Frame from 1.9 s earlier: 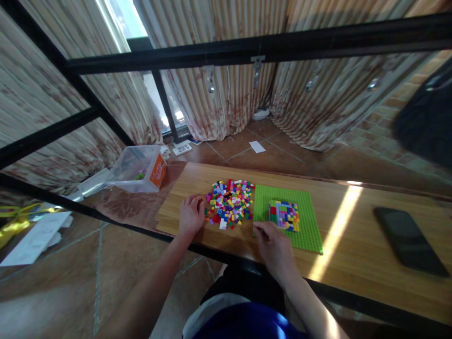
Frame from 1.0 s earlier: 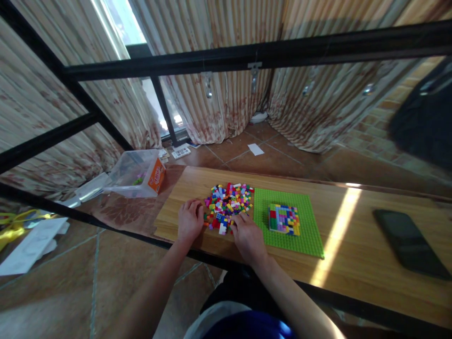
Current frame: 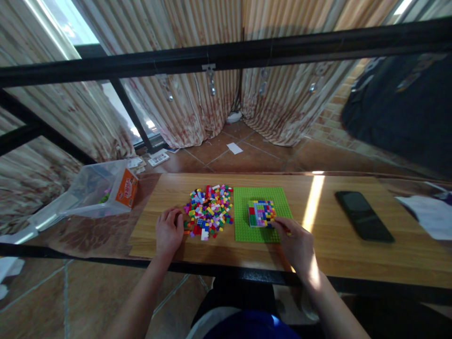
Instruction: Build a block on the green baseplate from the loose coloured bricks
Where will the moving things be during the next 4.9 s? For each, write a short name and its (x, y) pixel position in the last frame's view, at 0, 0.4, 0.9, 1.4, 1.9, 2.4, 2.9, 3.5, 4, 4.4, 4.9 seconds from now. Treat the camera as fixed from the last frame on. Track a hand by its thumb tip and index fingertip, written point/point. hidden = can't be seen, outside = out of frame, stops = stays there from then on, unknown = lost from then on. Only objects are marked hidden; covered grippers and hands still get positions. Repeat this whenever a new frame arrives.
right hand: (274, 223)/(272, 221) (272, 220)/(267, 219) (277, 218)/(275, 216) (267, 212)/(276, 204) (268, 212)/(275, 204) (270, 213)/(273, 206) (270, 217)/(271, 207) (221, 230)/(221, 234) (277, 232)/(275, 229) (277, 220)/(273, 218) (278, 218)/(275, 215)

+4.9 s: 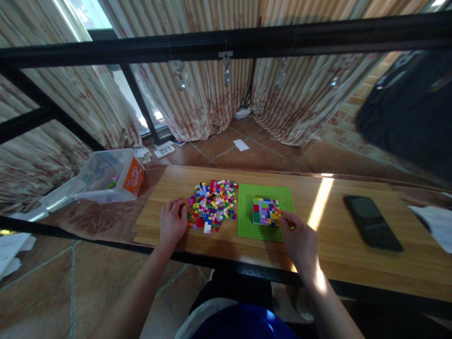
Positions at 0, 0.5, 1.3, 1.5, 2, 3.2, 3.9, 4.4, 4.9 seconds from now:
right hand: (283, 217)/(280, 214) (280, 216)/(284, 209) (265, 223)/(288, 209) (249, 221)/(282, 204) (259, 223)/(289, 204) (234, 223)/(230, 221) (232, 221)/(230, 222) (233, 221)/(228, 224) (231, 216)/(231, 211)

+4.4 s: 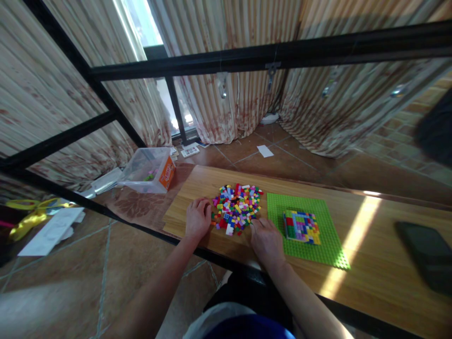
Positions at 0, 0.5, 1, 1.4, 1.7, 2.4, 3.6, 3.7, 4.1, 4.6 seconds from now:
small red brick: (223, 223) (223, 223) (223, 223) (224, 222) (260, 231) (318, 240) (313, 237) stops
right hand: (256, 226)/(251, 229) (255, 222)/(254, 216) (226, 227)/(225, 215) (225, 225)/(223, 218) (261, 237)/(260, 225) (318, 242)/(323, 240) (328, 237)/(328, 237) (324, 234)/(325, 234) (317, 231)/(321, 231) (331, 236)/(326, 233)

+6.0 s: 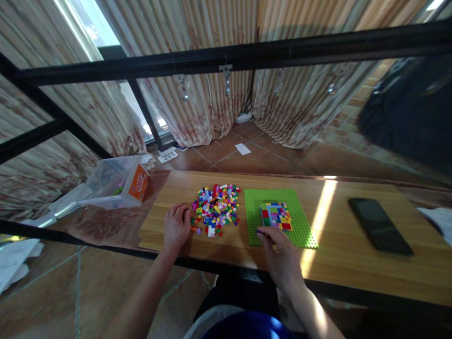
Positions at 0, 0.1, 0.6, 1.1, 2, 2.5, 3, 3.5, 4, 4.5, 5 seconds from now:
small dark brick: (258, 230) (281, 230) (291, 221) hidden hidden hidden hidden hidden hidden hidden hidden
right hand: (261, 234)/(256, 231) (285, 233)/(282, 231) (295, 223)/(288, 221) (296, 221)/(295, 216) (295, 220)/(297, 213) (281, 226)/(278, 221) (236, 225)/(235, 226) (236, 225)/(232, 228) (288, 236)/(283, 233) (294, 223)/(295, 218) (293, 222)/(296, 213)

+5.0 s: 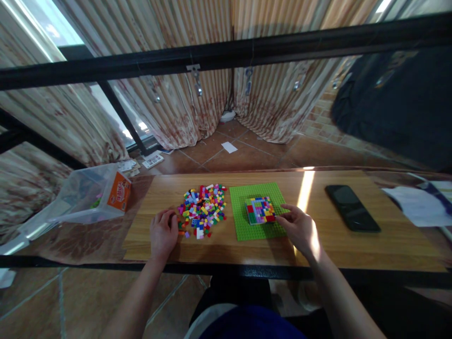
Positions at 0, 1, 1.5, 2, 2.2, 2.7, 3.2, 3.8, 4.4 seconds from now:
tiny red brick: hidden hidden hidden hidden hidden (223, 220) (268, 226) (273, 218) hidden
right hand: (277, 215)/(279, 206) (274, 212)/(276, 208) (272, 213)/(274, 209) (243, 222)/(238, 220) (228, 224)/(224, 222) (227, 222)/(224, 224) (270, 230)/(269, 226) (277, 221)/(276, 217) (276, 218)/(276, 214)

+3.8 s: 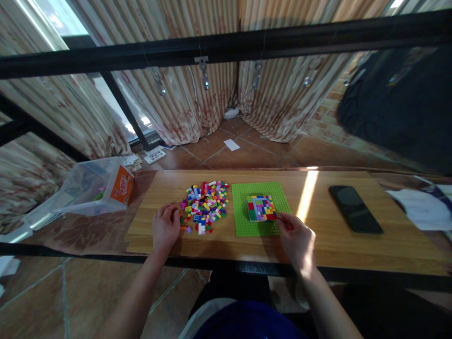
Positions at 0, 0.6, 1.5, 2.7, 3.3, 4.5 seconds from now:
green baseplate with brick block: (261, 209) (261, 209) (261, 209) (289, 229) (266, 223) (266, 223)
right hand: (279, 219)/(278, 215) (278, 217)/(279, 212) (285, 213)/(283, 209) (289, 234)/(281, 209) (230, 199)/(233, 187) (210, 208)/(209, 207)

